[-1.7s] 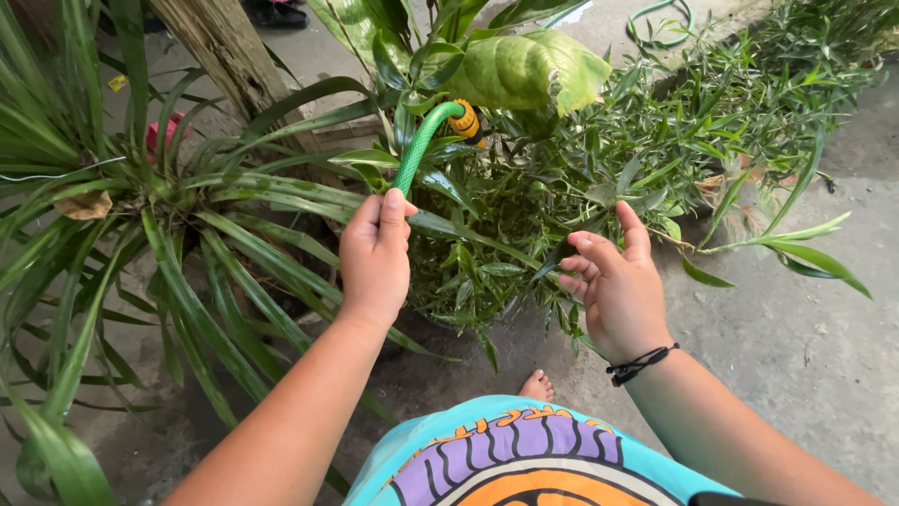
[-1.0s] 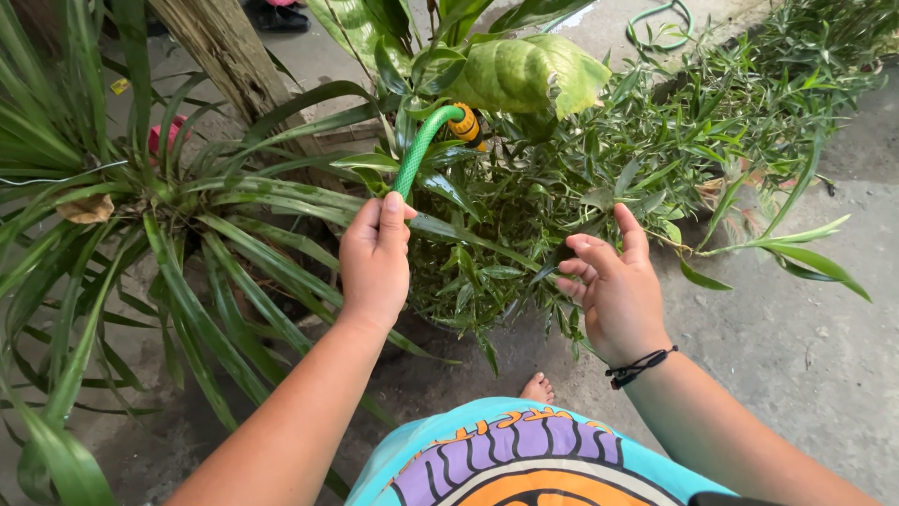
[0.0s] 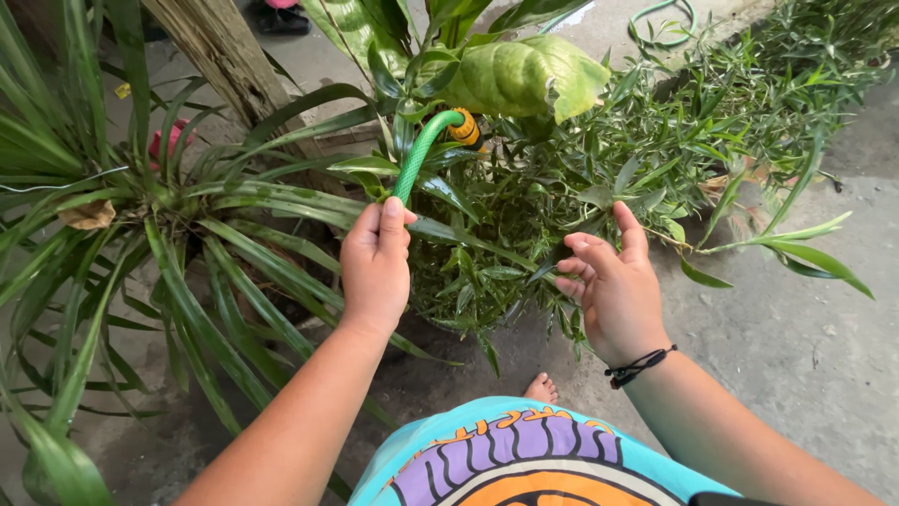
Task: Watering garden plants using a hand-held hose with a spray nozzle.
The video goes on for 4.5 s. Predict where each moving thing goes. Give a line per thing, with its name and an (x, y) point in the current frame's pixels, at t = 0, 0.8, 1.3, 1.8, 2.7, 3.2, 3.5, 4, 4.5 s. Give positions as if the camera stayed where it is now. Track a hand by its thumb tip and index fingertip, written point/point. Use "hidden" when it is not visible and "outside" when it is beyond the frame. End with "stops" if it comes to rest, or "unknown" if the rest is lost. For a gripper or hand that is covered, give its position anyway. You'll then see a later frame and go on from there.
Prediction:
right hand: (582, 245)/(618, 206) (577, 245)/(617, 201) (577, 247)/(616, 202) (576, 252)/(613, 206) (574, 260)/(617, 217) (592, 256)/(633, 217) (597, 256)/(639, 218) (617, 245)/(655, 211) (619, 244)/(658, 209)

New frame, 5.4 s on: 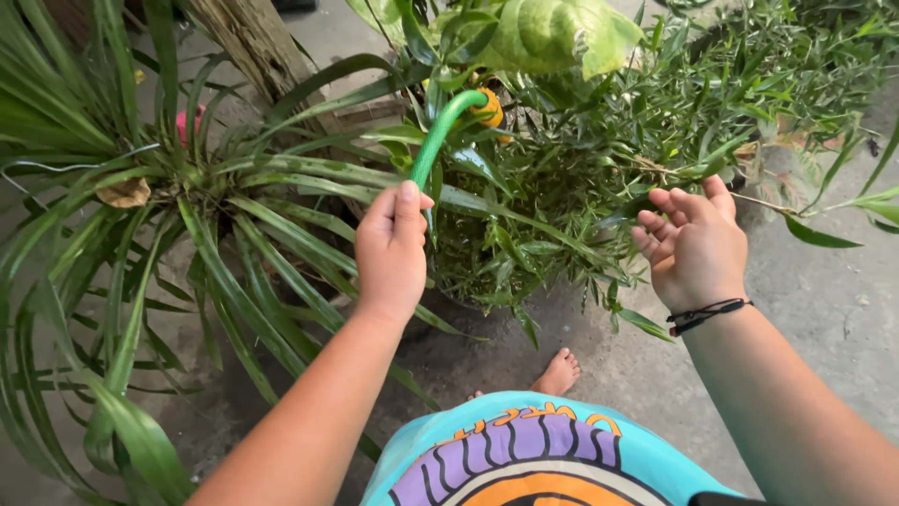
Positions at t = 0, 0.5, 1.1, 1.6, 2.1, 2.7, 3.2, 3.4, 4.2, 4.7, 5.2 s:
green garden hose with orange spray nozzle: (442, 122) (442, 121) (445, 118) (447, 113) (441, 109) stops
left hand: (409, 190)/(428, 211) (411, 189)/(429, 209) (412, 186)/(430, 207) (413, 180)/(434, 201) (410, 173)/(431, 195) stops
right hand: (678, 198)/(709, 174) (673, 203)/(706, 182) (668, 208)/(702, 187) (667, 209)/(704, 187) (662, 212)/(698, 190) (656, 213)/(690, 188) stops

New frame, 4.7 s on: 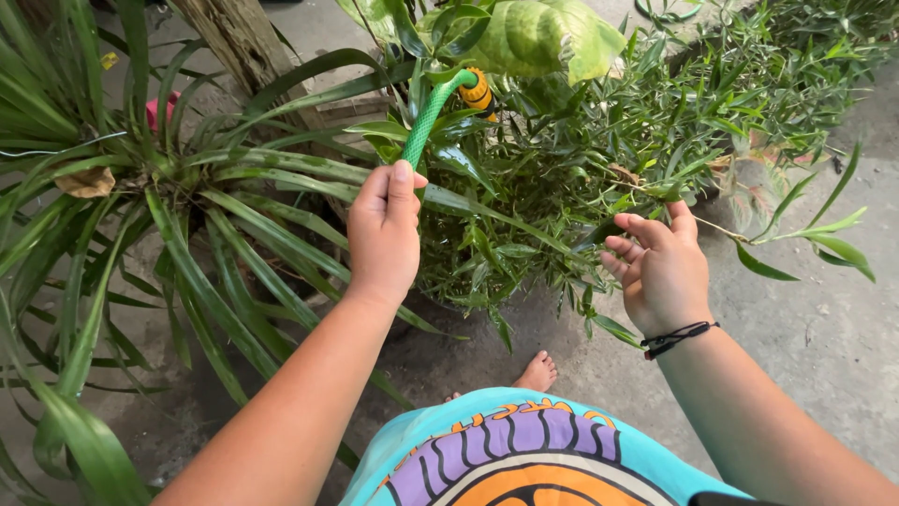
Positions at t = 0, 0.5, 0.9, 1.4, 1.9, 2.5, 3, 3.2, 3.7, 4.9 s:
green garden hose with orange spray nozzle: (433, 107) (433, 106) (432, 108) (431, 109) (441, 115) (456, 160) (469, 157) (487, 150) (496, 144) (512, 154)
left hand: (402, 169)/(422, 191) (402, 168)/(422, 190) (403, 170)/(423, 192) (402, 170)/(422, 192) (415, 182)/(433, 199) (464, 247)/(467, 232) (486, 269)/(476, 248) (495, 271)/(488, 249) (505, 276)/(499, 252) (551, 279)/(568, 265)
right hand: (637, 223)/(669, 193) (637, 222)/(670, 192) (639, 221)/(669, 191) (649, 212)/(686, 185) (648, 207)/(683, 177) (584, 165)/(600, 108) (501, 127)/(479, 148) (502, 123)/(484, 134) (518, 138)/(495, 135) (528, 163)/(517, 148)

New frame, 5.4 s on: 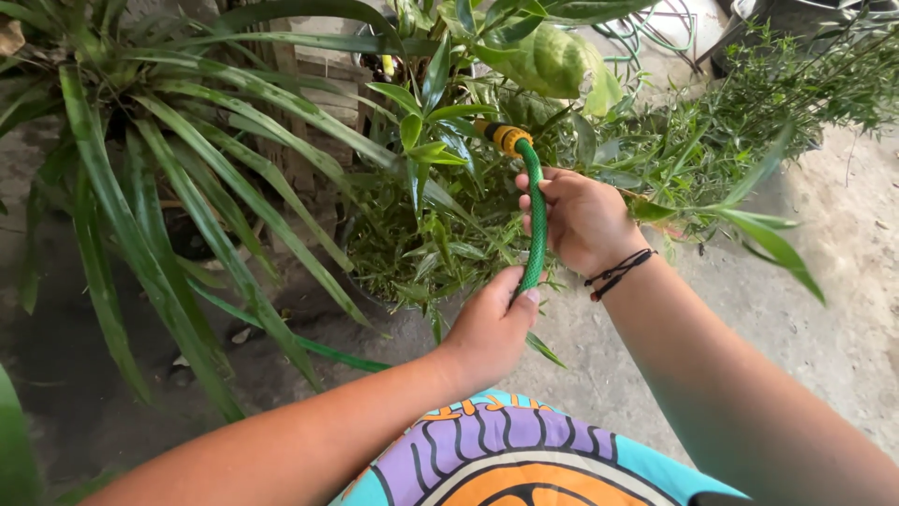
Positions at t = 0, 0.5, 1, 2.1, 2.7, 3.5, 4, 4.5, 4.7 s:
green garden hose with orange spray nozzle: (535, 176) (540, 176) (539, 174) (543, 161) (550, 146) (546, 149) (547, 149) stops
left hand: (535, 295)/(546, 278) (532, 293)/(544, 279) (527, 294)/(541, 280) (523, 265)/(529, 232) (523, 256)/(520, 241) (523, 259)/(520, 247) stops
right hand: (547, 183)/(536, 173) (550, 181)/(536, 172) (549, 181)/(534, 171) (545, 200)/(527, 178) (548, 192)/(534, 163) (544, 196)/(531, 167) stops

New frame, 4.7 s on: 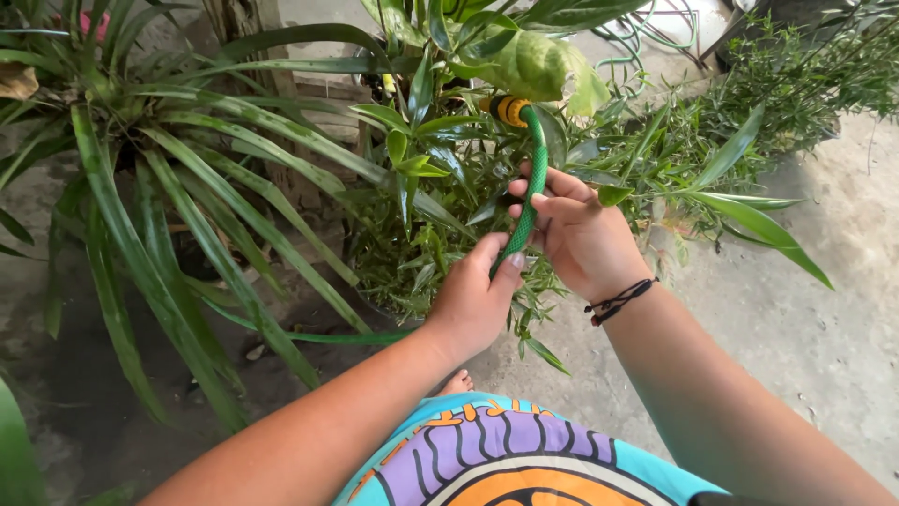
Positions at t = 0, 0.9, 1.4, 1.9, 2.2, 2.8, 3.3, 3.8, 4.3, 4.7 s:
green garden hose with orange spray nozzle: (539, 148) (524, 156) (523, 162) (526, 161) (528, 168) (528, 176) (524, 177) (518, 170) stops
left hand: (521, 259)/(520, 248) (507, 272)/(507, 257) (505, 276)/(506, 262) (505, 275)/(506, 259) (505, 279)/(507, 263) (504, 282)/(507, 273) stops
right hand: (538, 197)/(524, 172) (525, 211)/(509, 181) (525, 215)/(508, 186) (525, 214)/(510, 185) (526, 219)/(513, 194) (524, 226)/(511, 197) (522, 226)/(509, 200) (519, 224)/(504, 195) stops

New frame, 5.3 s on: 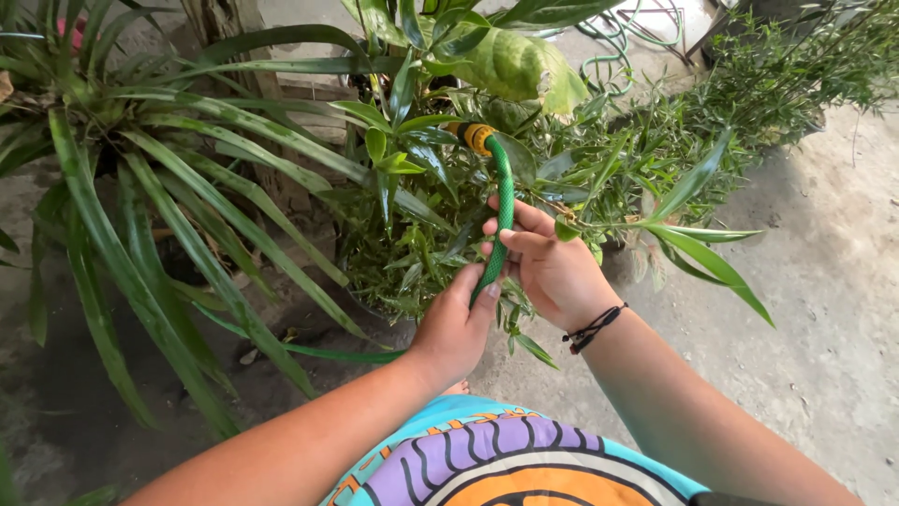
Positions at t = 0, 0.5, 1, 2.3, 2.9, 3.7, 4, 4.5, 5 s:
green garden hose with orange spray nozzle: (506, 177) (507, 178) (509, 179) (511, 180) (509, 189) (498, 183) (494, 182) stops
left hand: (496, 289)/(498, 276) (497, 288)/(498, 278) (497, 287)/(502, 276) (497, 289)/(499, 278) (490, 291)/(493, 282) (486, 292)/(492, 293) stops
right hand: (507, 232)/(492, 203) (509, 232)/(494, 203) (509, 232)/(494, 204) (510, 233)/(497, 205) (501, 240)/(493, 207) (492, 246)/(484, 209) (487, 245)/(478, 212) (487, 245)/(477, 214) (483, 244)/(472, 218)

